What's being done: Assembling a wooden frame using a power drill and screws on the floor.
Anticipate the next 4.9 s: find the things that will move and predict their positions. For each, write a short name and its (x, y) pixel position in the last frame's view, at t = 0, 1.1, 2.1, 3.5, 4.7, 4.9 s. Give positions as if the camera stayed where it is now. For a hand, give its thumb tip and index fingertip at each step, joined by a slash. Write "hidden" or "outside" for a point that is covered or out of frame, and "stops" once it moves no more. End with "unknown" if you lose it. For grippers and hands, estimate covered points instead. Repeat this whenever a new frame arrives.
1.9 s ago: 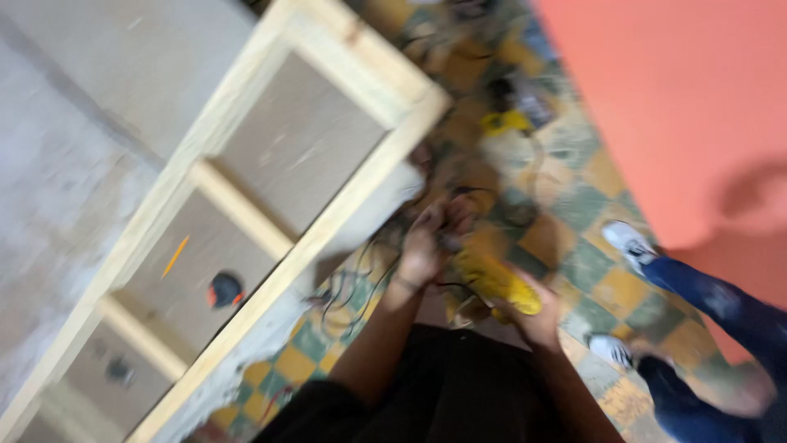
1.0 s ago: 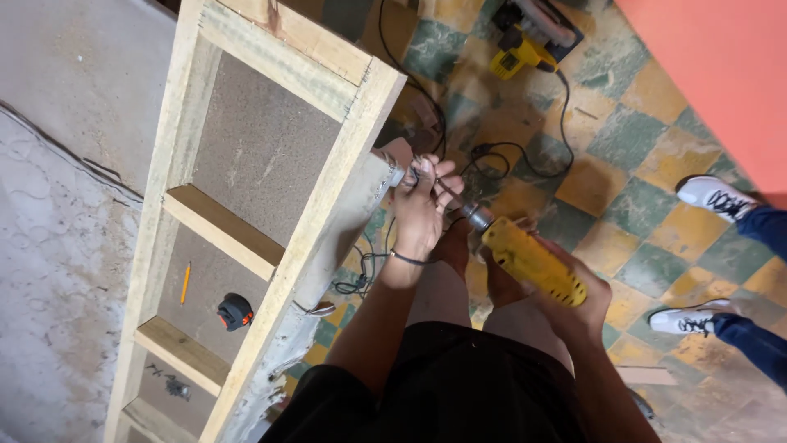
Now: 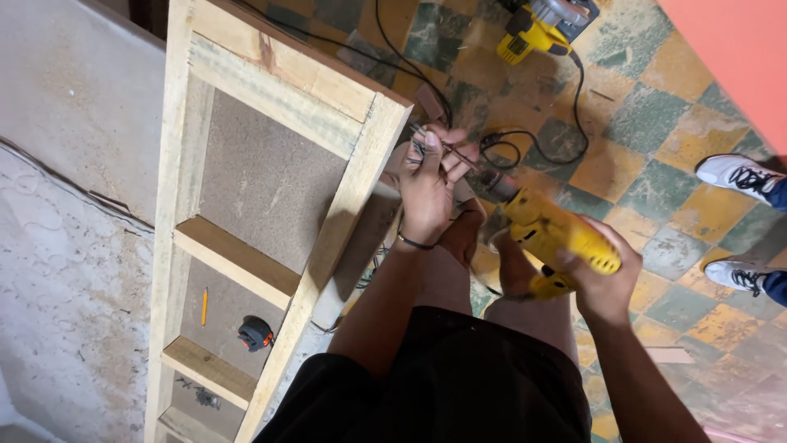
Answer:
yellow power drill: (553, 236) (533, 204) (552, 203) (530, 175) (548, 254) (554, 277)
handful of dark screws: (419, 145) hidden hidden (386, 151) hidden hidden
left hand: (429, 138)/(442, 135) (345, 34)/(348, 28) (335, 22)/(355, 17) (391, 134)/(405, 145) (467, 200)/(476, 198) (510, 216)/(531, 215)
right hand: (559, 254)/(575, 218) (533, 232)/(552, 179) (551, 238)/(568, 179) (531, 196)/(551, 150) (545, 297)/(580, 248) (595, 374)/(648, 312)

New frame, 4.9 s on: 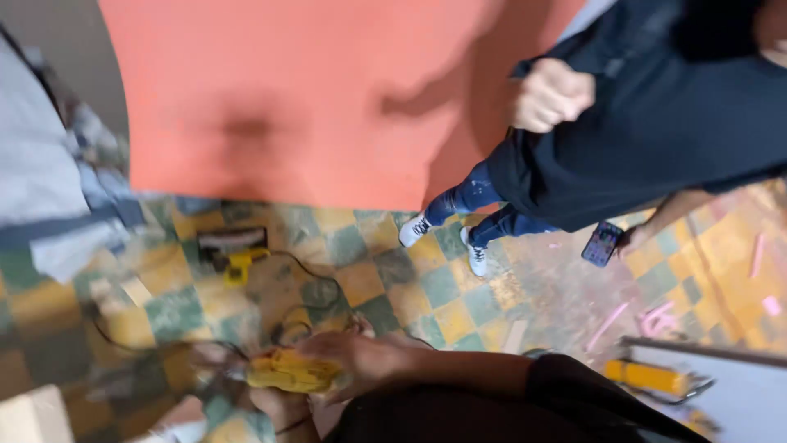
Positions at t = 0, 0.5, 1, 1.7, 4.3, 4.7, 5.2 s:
yellow power drill: (289, 372) (294, 406) (308, 404) (305, 363) (342, 386) (315, 398) (258, 376)
handful of dark screws: hidden hidden hidden (167, 427) hidden (205, 417) (122, 430)
left hand: (255, 368)/(264, 354) (288, 399)/(290, 384) (265, 389)/(287, 370) (132, 430)/(145, 407) (206, 318)/(227, 330) (190, 398)/(194, 402) (110, 418)/(137, 396)
right hand: (329, 394)/(307, 337) (755, 206)/(739, 159) (494, 397)/(432, 350) (328, 376)/(304, 338) (351, 420)/(351, 374) (328, 427)/(320, 376) (270, 394)/(248, 347)

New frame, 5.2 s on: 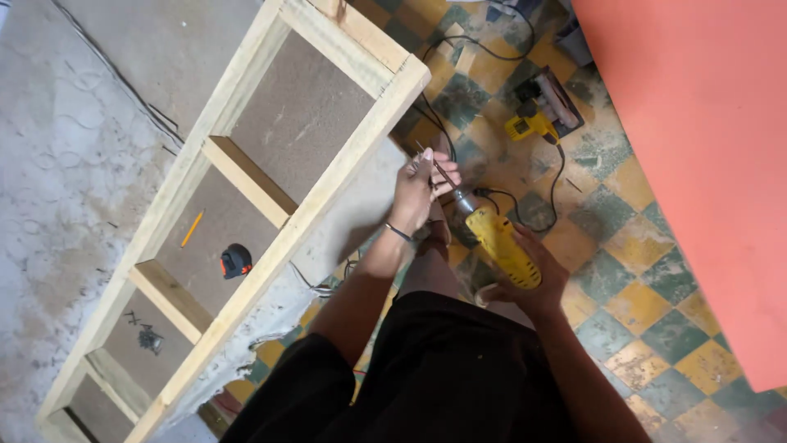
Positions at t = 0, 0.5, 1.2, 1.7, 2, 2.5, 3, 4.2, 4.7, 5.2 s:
yellow power drill: (499, 245) (497, 197) (489, 179) (464, 164) (551, 212) (708, 62) outside outside outside outside
handful of dark screws: (418, 164) (407, 127) hidden hidden hidden (547, 97) (467, 96) (407, 45) (354, 97) (399, 92)
left hand: (424, 151)/(442, 156) (419, 115)/(435, 122) (347, 66)/(355, 82) (299, 26)/(302, 18) (291, 22)/(294, 17) (535, 93)/(534, 80) (459, 75)/(464, 64) (401, 32)/(402, 30) (354, 94)/(344, 99) (415, 61)/(404, 65)
right hand: (488, 262)/(522, 225) (488, 213)/(513, 188) (481, 200)/(504, 170) (454, 181)/(474, 150) (555, 232)/(558, 198) (733, 81)/(703, 40) outside outside outside outside

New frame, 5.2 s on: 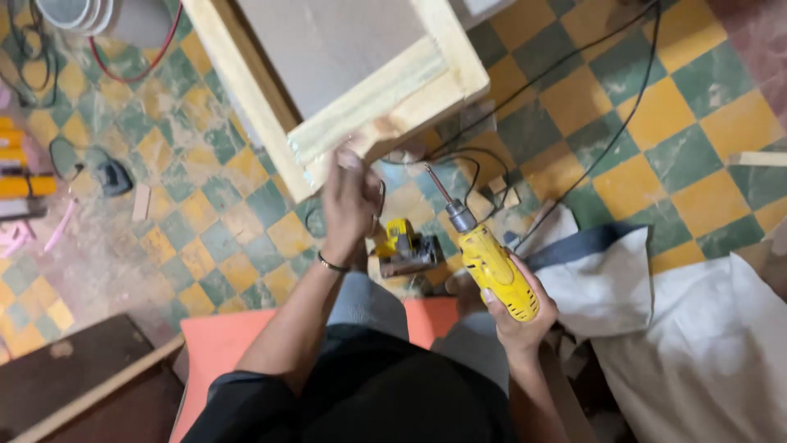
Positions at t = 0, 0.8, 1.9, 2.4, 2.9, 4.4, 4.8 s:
yellow power drill: (494, 269) (425, 322) (405, 317) (414, 313) (420, 304) (680, 166) (732, 25)
handful of dark screws: (352, 122) (335, 211) (347, 193) (350, 190) (351, 189) (496, 123) (494, 41)
left hand: (358, 153)/(368, 138) (342, 202)/(356, 193) (365, 192)/(378, 191) (367, 192)/(381, 190) (366, 186)/(376, 187) (505, 105)/(521, 98) (501, 28)/(508, 23)
right hand: (488, 288)/(511, 251) (419, 349)/(447, 314) (389, 333)/(424, 314) (404, 331)/(436, 306) (408, 326)/(442, 299) (682, 208)/(690, 141) (750, 57)/outside

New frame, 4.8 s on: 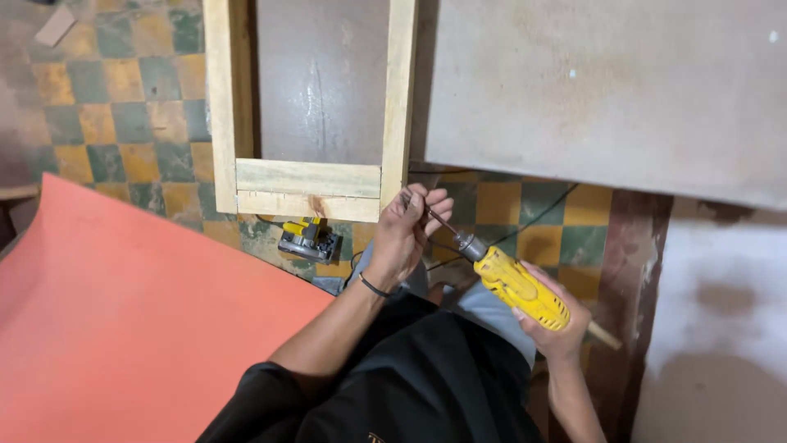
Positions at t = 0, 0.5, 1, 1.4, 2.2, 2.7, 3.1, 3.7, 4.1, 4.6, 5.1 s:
yellow power drill: (518, 285) (542, 239) (542, 229) (526, 232) (556, 239) (581, 245) (552, 250) (518, 233) (551, 224) (534, 228) (535, 232)
handful of dark screws: (407, 199) (412, 222) (409, 218) hidden hidden (443, 237) (428, 228) (422, 218) (416, 211) (409, 217) (410, 217)
left hand: (415, 195)/(422, 194) (412, 219)/(413, 210) (412, 215)/(417, 210) (211, 186)/(210, 175) (409, 248)/(415, 234) (446, 229)/(450, 219) (432, 218)/(437, 212) (405, 236)/(418, 231) (410, 210)/(415, 193) (411, 210)/(407, 195) (410, 210)/(408, 195)
right hand: (510, 311)/(530, 273) (542, 261)/(543, 221) (543, 249)/(545, 210) (536, 257)/(528, 213) (570, 261)/(558, 219) (596, 269)/(582, 227) (561, 272)/(560, 231) (521, 253)/(525, 215) (555, 246)/(559, 208) (542, 249)/(541, 211) (539, 253)/(541, 214)

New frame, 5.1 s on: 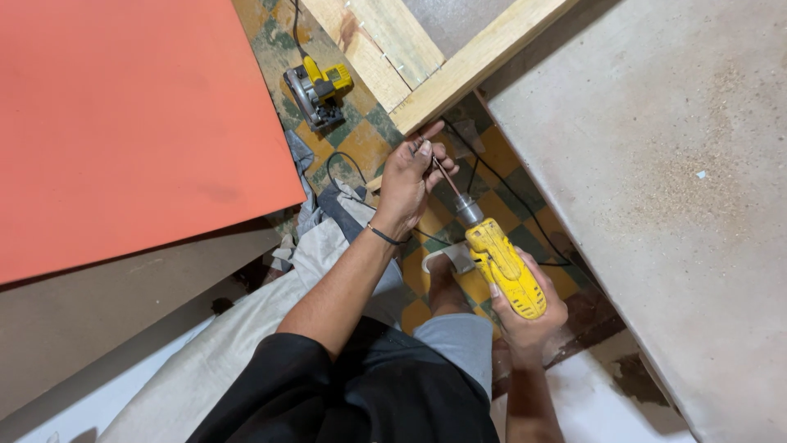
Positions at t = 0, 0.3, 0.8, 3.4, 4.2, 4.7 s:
yellow power drill: (503, 266) (499, 265) (497, 262) (477, 230) (478, 225) (473, 212)
right hand: (487, 285)/(523, 257) (485, 282)/(521, 258) (485, 278)/(519, 252) (463, 248)/(497, 219) (464, 241)/(496, 217) (456, 231)/(488, 208)

